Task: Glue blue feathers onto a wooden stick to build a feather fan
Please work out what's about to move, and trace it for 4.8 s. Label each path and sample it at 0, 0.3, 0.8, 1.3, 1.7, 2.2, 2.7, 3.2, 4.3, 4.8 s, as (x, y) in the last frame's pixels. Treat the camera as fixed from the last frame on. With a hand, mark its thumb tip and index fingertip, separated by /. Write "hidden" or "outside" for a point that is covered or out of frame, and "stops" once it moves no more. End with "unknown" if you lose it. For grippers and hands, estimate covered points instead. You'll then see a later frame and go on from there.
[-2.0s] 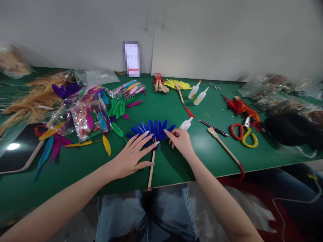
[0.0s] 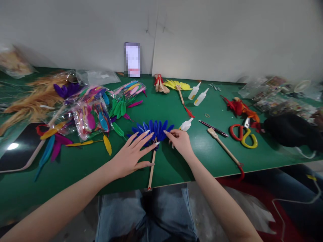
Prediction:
right hand: (165, 131)/(167, 137) (165, 130)/(167, 137) (165, 130)/(167, 138) (165, 131)/(168, 137) (165, 130)/(168, 137) (165, 130)/(169, 136) (171, 132)/(172, 139) (171, 151)/(170, 138) (163, 155)/(163, 137) unknown

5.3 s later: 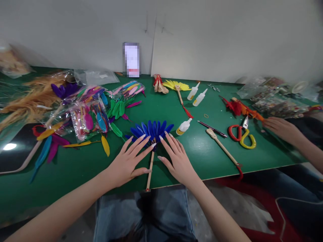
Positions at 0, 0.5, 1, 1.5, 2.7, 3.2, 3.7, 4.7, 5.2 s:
left hand: (150, 172)/(155, 147) (149, 169)/(153, 143) (113, 142)/(127, 121) (108, 136)/(136, 127) (132, 142)/(125, 137) (133, 138)/(127, 136) (128, 129)/(125, 127) (156, 195)/(157, 176) (156, 196)/(157, 176)
right hand: (161, 157)/(160, 138) (165, 154)/(166, 136) (158, 163)/(155, 146) (163, 157)/(164, 140) (146, 173)/(149, 151) (144, 169)/(147, 148) unknown

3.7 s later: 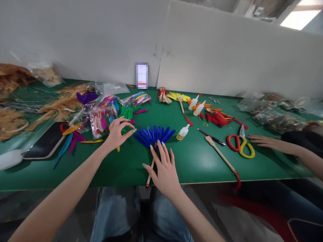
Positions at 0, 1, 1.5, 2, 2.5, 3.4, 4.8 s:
left hand: (135, 130)/(133, 129) (155, 191)/(157, 171) (156, 192)/(157, 173) (156, 192)/(158, 173) (155, 192)/(158, 173) (148, 170)/(147, 148) (156, 173)/(156, 151)

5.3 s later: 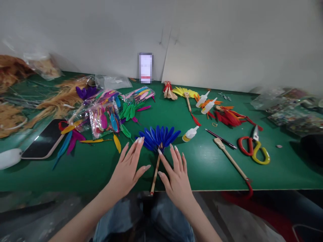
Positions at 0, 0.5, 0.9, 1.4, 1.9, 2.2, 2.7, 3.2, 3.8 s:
left hand: (149, 165)/(146, 142) (148, 162)/(143, 140) (147, 163)/(142, 141) (137, 156)/(131, 137) (121, 150)/(123, 151) (127, 151)/(128, 158) (120, 148)/(124, 151) (93, 121)/(84, 115) (101, 113)/(87, 106)

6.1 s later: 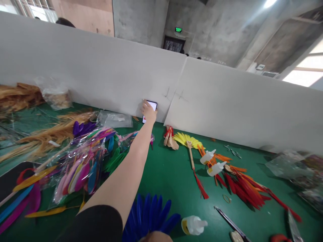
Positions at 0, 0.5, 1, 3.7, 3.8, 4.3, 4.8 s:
clear plastic bag of multicolored feathers: (80, 173) (80, 173) (80, 173) (80, 173) (80, 173) (79, 176) (129, 173)
left hand: (157, 107)/(152, 103) (157, 108)/(149, 102) (135, 132)/(137, 129) (84, 165)/(86, 151) (85, 165)/(86, 150) (75, 160)/(78, 146) (86, 139)/(107, 131)

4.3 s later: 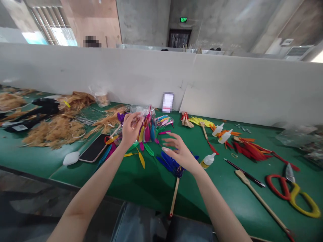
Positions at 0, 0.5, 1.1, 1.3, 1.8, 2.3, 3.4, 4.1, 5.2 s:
clear plastic bag of multicolored feathers: (145, 126) (174, 116) (171, 126) (172, 122) (173, 115) (177, 116) (176, 118) (171, 117) (176, 118)
left hand: (142, 120)/(141, 114) (158, 100)/(163, 99) (156, 109)/(160, 113) (160, 112)/(165, 112) (156, 104)/(157, 107) (162, 115)/(166, 108) (161, 104)/(168, 105) (160, 106)/(160, 107) (161, 109)/(165, 109)
right hand: (162, 149)/(166, 134) (175, 131)/(174, 126) (177, 139)/(172, 133) (177, 139)/(172, 124) (189, 125)/(177, 118) (188, 121)/(183, 113) (188, 115)/(185, 118) (202, 117)/(186, 106) (183, 123)/(181, 127)

